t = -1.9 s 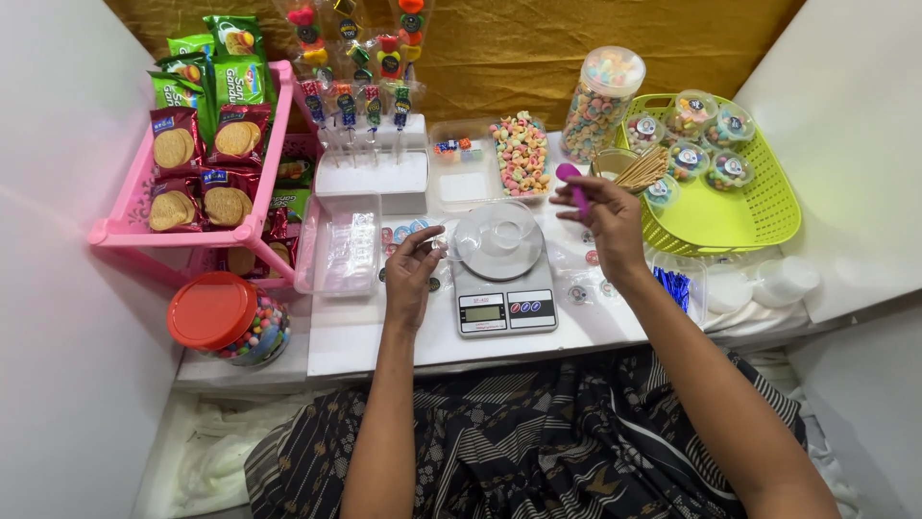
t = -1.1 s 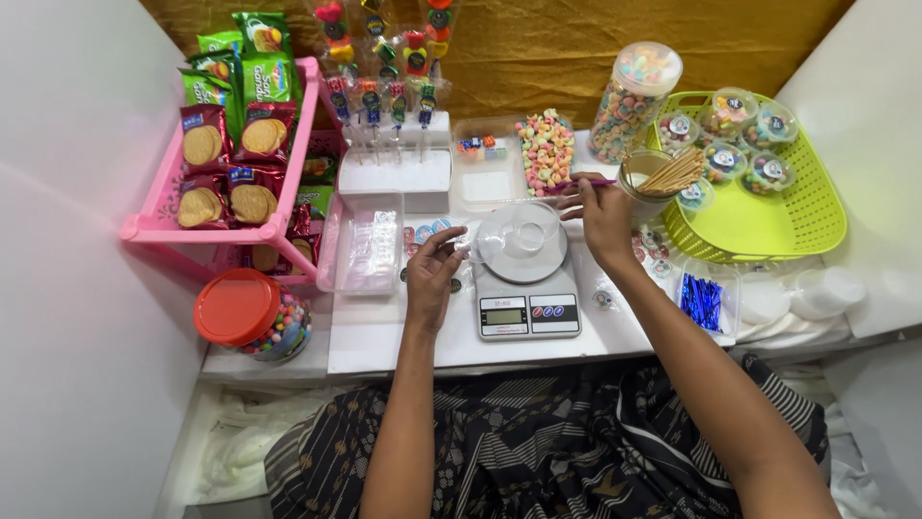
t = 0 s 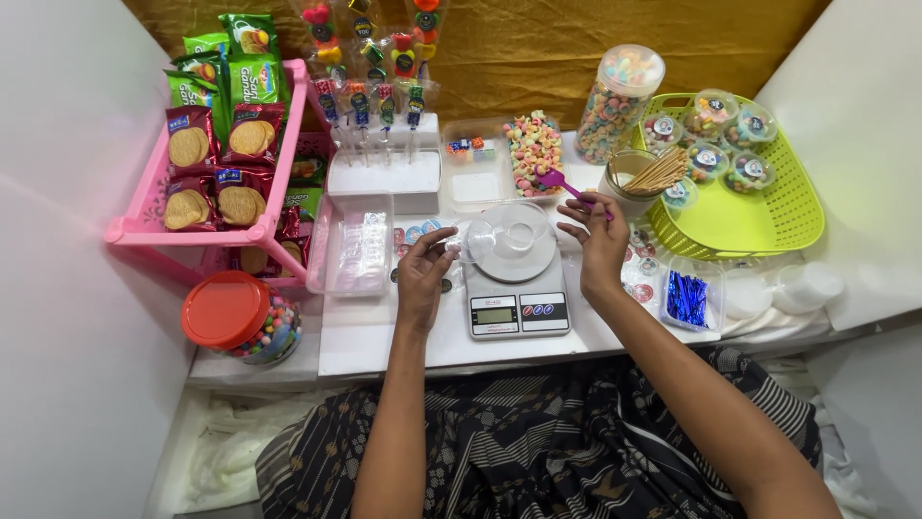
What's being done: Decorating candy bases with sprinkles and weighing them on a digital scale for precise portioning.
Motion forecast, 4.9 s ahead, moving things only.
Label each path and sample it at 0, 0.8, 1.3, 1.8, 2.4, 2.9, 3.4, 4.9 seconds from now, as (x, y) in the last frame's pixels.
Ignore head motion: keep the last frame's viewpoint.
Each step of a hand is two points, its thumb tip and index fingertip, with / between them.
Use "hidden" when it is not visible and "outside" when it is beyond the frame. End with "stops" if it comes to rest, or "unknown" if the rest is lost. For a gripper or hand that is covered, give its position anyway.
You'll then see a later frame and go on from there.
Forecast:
purple plastic spoon: (573, 192) (583, 196) (572, 179) (571, 183) (582, 201) (572, 191) (566, 186) (554, 178)
right hand: (603, 202)/(584, 193) (600, 206)/(588, 202) (560, 184)/(573, 180) (589, 177)/(580, 182) (624, 210)/(598, 204) (587, 203)/(575, 202) (569, 190)/(569, 189) (570, 138)/(573, 155)

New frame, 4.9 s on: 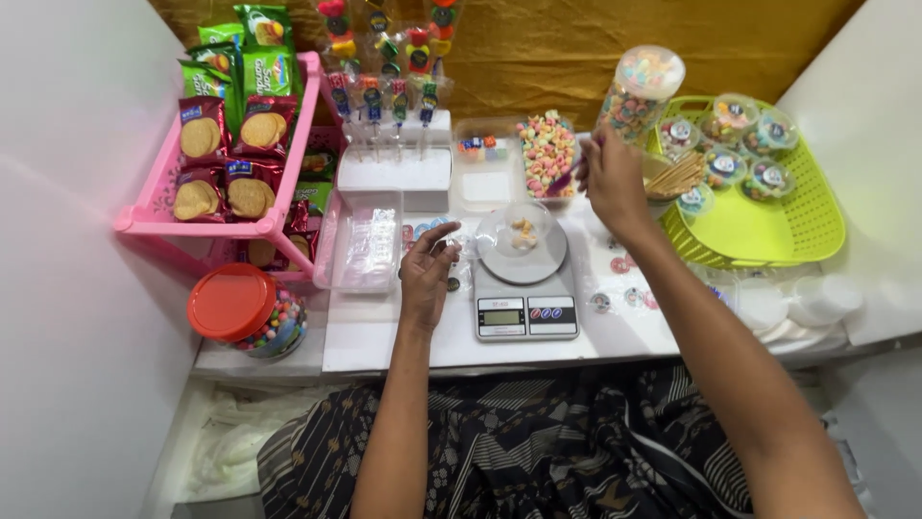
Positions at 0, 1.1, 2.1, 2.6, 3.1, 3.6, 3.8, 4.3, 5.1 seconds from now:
purple plastic spoon: (566, 177) (570, 180) (560, 168) (573, 201) (572, 182) (574, 186) (573, 193) (567, 183) (584, 189)
right hand: (583, 137)/(586, 155) (592, 150)/(584, 170) (572, 112)/(568, 142) (582, 208)/(572, 202) (592, 154)/(581, 175) (596, 167)/(580, 179) (598, 194)/(582, 195) (574, 172)/(572, 181) (612, 190)/(592, 187)

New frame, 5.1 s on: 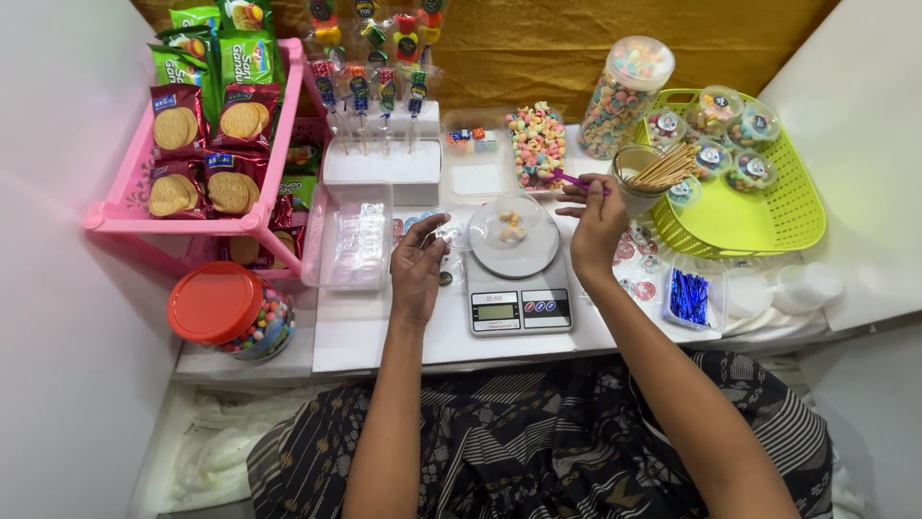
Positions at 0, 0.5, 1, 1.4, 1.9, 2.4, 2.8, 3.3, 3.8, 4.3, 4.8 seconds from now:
purple plastic spoon: (573, 180) (573, 179) (573, 180) (579, 184) (583, 189) (543, 224) (537, 226) (536, 231) (579, 176) (563, 185) (557, 186)
right hand: (602, 181)/(581, 178) (601, 184)/(583, 179) (601, 189)/(583, 182) (610, 193)/(591, 185) (625, 198)/(599, 191) (576, 235)/(553, 232) (568, 241)/(546, 238) (572, 234)/(552, 233) (627, 183)/(601, 177) (597, 184)/(576, 181) (595, 188)/(573, 183)

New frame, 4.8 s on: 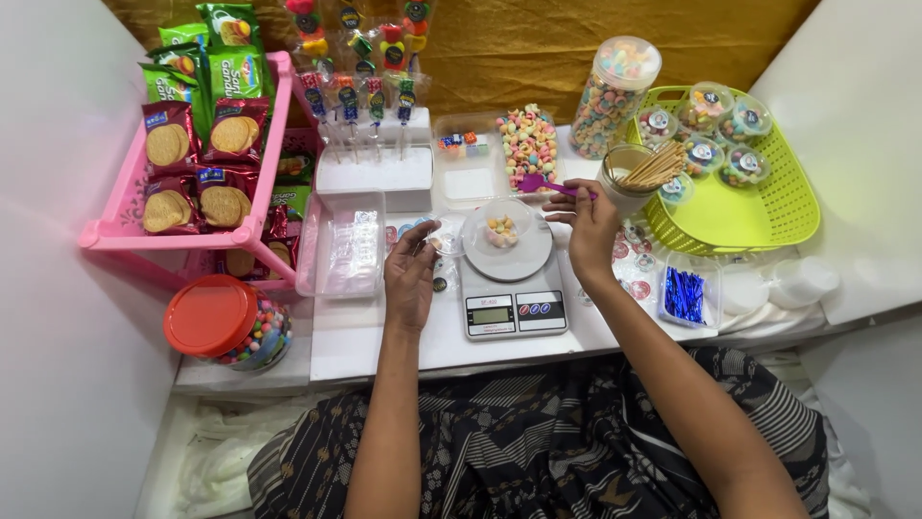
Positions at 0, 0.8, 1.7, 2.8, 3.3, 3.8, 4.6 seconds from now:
purple plastic spoon: (550, 186) (560, 202) (554, 183) (554, 219) (504, 141) (526, 163) (527, 169)
right hand: (587, 187)/(566, 182) (627, 205)/(592, 203) (589, 182)/(569, 180) (609, 217)/(573, 222) (523, 166)/(505, 158) (543, 188)/(534, 180) (532, 136)/(526, 153)

